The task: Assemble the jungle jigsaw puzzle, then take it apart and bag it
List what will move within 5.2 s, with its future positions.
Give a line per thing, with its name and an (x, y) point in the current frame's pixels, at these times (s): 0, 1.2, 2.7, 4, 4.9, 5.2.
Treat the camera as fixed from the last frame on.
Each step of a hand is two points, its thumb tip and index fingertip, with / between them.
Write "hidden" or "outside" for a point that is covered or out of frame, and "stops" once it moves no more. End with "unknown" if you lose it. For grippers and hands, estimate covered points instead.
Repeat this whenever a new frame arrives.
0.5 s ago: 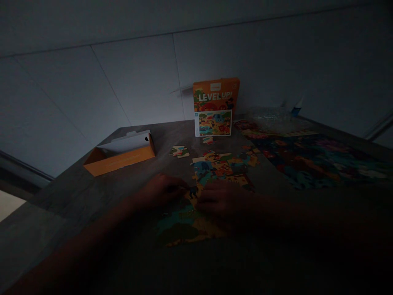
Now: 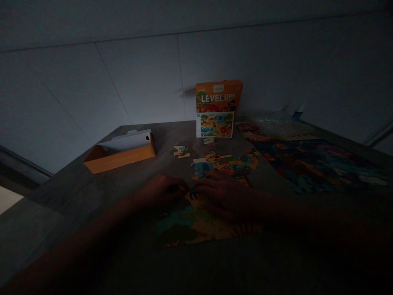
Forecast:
orange patterned puzzle piece: (212, 157) (212, 157) (213, 169) (193, 172) (186, 170) (185, 171)
left hand: (183, 192)/(187, 193) (180, 187)/(185, 189) (181, 188)/(185, 189) (186, 202)/(199, 176) (183, 178)/(186, 166) (182, 178)/(186, 165)
right hand: (206, 205)/(195, 196) (218, 171)/(220, 165) (215, 173)/(217, 170) (206, 181)/(203, 181) (208, 186)/(202, 180) (206, 198)/(191, 183)

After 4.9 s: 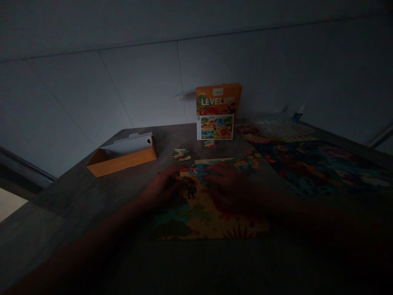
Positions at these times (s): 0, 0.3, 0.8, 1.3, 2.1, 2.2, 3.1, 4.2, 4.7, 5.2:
left hand: (184, 181)/(187, 169) (184, 180)/(187, 167) (183, 182)/(186, 167) (185, 184)/(182, 167) (183, 184)/(181, 171) (183, 184)/(182, 170) (185, 184)/(185, 174) (186, 193)/(194, 189) stops
right hand: (209, 188)/(203, 183) (207, 200)/(192, 186) stops

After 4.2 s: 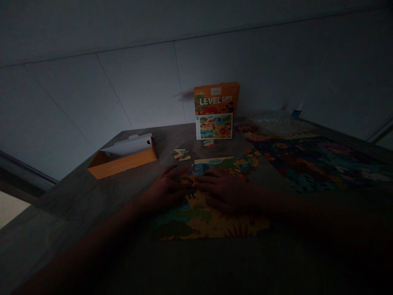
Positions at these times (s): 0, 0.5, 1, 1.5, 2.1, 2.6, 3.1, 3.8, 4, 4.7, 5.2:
left hand: (186, 192)/(194, 189) (187, 192)/(196, 189) (187, 192)/(196, 187) (187, 190)/(194, 184) (186, 188)/(193, 184) (187, 192)/(194, 191) (186, 190)/(194, 188) (186, 190)/(194, 188) (186, 190)/(193, 189) (188, 200)/(191, 202) (187, 201)/(190, 202)
right hand: (206, 202)/(193, 188) (207, 201)/(193, 187) (207, 202)/(193, 186) (206, 202)/(193, 188) (206, 201)/(192, 187) (207, 200)/(192, 186) (214, 176)/(208, 173) (218, 181)/(225, 181) (216, 184)/(223, 181) (217, 183)/(219, 179) (215, 183)/(221, 185)

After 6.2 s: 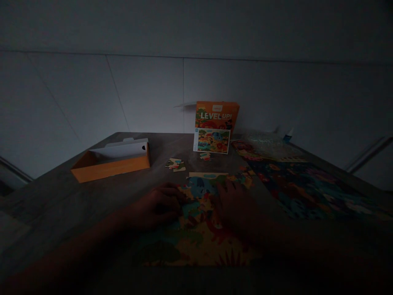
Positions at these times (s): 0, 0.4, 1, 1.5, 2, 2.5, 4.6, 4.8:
right hand: (211, 195)/(218, 189) (202, 203)/(202, 198) (200, 205)/(200, 188) (218, 285)/(231, 294) (205, 236)/(206, 236) (205, 228)/(210, 231) unknown

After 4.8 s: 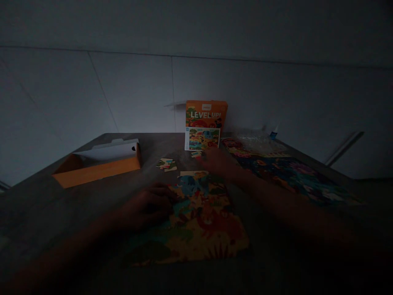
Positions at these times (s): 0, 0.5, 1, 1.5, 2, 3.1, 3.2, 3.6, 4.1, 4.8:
cream and blue edge puzzle piece: (197, 155) (189, 165) (177, 178) (175, 181) (168, 179) (172, 174) stops
left hand: (169, 214)/(172, 219) (169, 214)/(170, 220) (171, 204)/(180, 195) (165, 191)/(166, 187) (164, 187)/(163, 172) (160, 194)/(168, 181) (160, 195)/(171, 183) (161, 195)/(172, 189) stops

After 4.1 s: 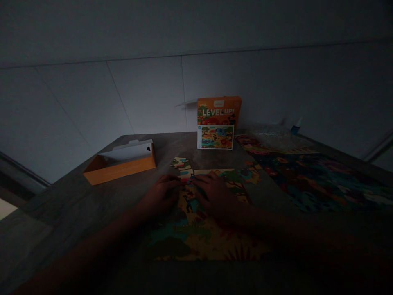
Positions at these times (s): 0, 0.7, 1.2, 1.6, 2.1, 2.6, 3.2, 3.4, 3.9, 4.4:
left hand: (177, 191)/(186, 185) (178, 191)/(186, 185) (177, 192)/(185, 186) (178, 191)/(185, 186) (178, 191)/(185, 186) (187, 199)/(191, 183) (191, 221)/(201, 201) (191, 220)/(199, 206) (193, 223)/(200, 210) (192, 220)/(200, 202)
right hand: (196, 192)/(190, 181) (196, 192)/(189, 183) (196, 192)/(189, 183) (196, 193)/(190, 183) (196, 194)/(190, 185) (202, 183)/(195, 181) (246, 203)/(239, 207) (242, 205)/(240, 211) (244, 209)/(242, 216) (255, 221)/(257, 226)

